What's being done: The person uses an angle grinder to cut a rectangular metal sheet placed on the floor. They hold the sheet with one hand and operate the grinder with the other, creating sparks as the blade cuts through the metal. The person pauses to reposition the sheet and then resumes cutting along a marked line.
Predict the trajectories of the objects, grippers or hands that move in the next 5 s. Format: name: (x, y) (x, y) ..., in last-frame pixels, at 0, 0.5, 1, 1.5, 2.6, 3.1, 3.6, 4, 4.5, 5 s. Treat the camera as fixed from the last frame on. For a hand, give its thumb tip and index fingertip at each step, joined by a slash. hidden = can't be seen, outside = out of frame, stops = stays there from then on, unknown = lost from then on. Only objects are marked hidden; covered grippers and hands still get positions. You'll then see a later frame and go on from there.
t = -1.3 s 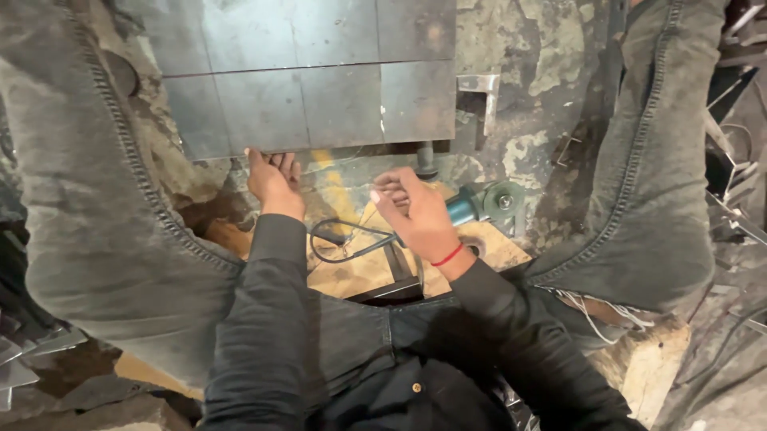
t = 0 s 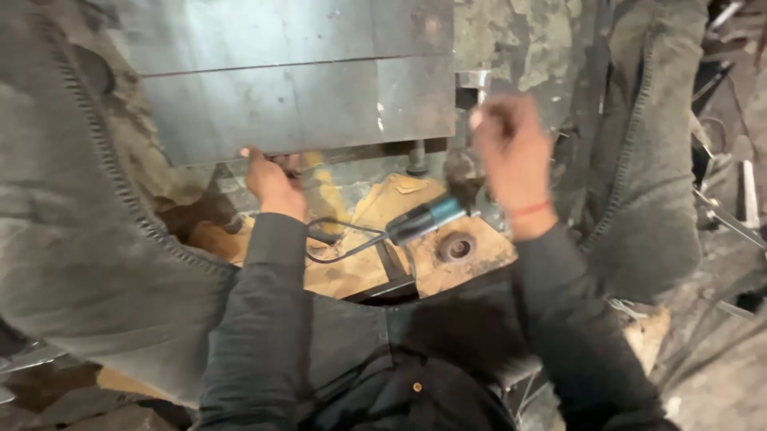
grid-marked metal sheet: (294, 54) (280, 47) (284, 38) (293, 48) (302, 45) (317, 52) (322, 48) (316, 44) (313, 53) (316, 46)
small metal angle bracket: (478, 83) (480, 87) (507, 22) (472, 5) (481, 16) (491, 15) (510, 7) (500, 12) (490, 27) (497, 14)
left hand: (247, 147)/(270, 146) (232, 146)/(265, 145) (232, 145)/(258, 149) (253, 150)/(277, 152) (259, 151)/(289, 146) (279, 157)/(304, 157) (291, 158)/(313, 160) (288, 151)/(314, 154) (299, 156)/(325, 159) (300, 152)/(319, 155)
right hand: (474, 120)/(490, 106) (470, 114)/(491, 104) (497, 36)/(516, 54) (474, 27)/(475, 23) (482, 69)/(490, 5) (501, 4)/(506, 6) (516, 9)/(518, 3) (505, 18)/(511, 10) (491, 36)/(504, 46) (496, 25)/(507, 37)

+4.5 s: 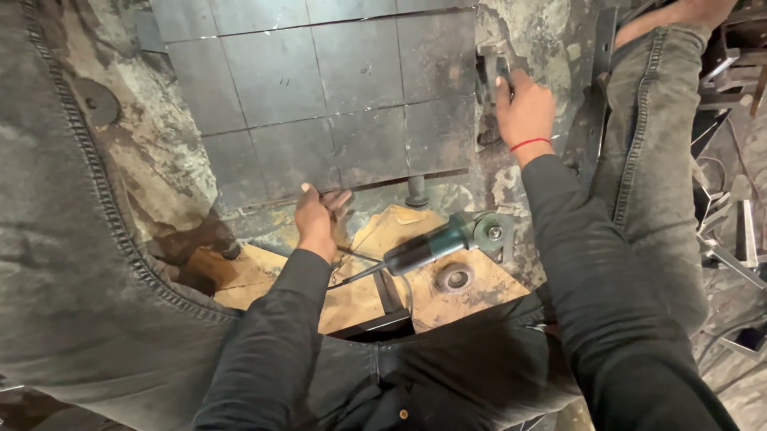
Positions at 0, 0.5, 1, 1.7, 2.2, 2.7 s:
small metal angle bracket: (499, 69) (506, 60) (505, 60) (496, 63) (496, 65) (522, 60)
right hand: (499, 78)/(512, 87) (505, 69)/(515, 81) (504, 70)/(514, 83) (493, 77)/(505, 87) (491, 77)/(504, 88) (520, 68)/(527, 81)

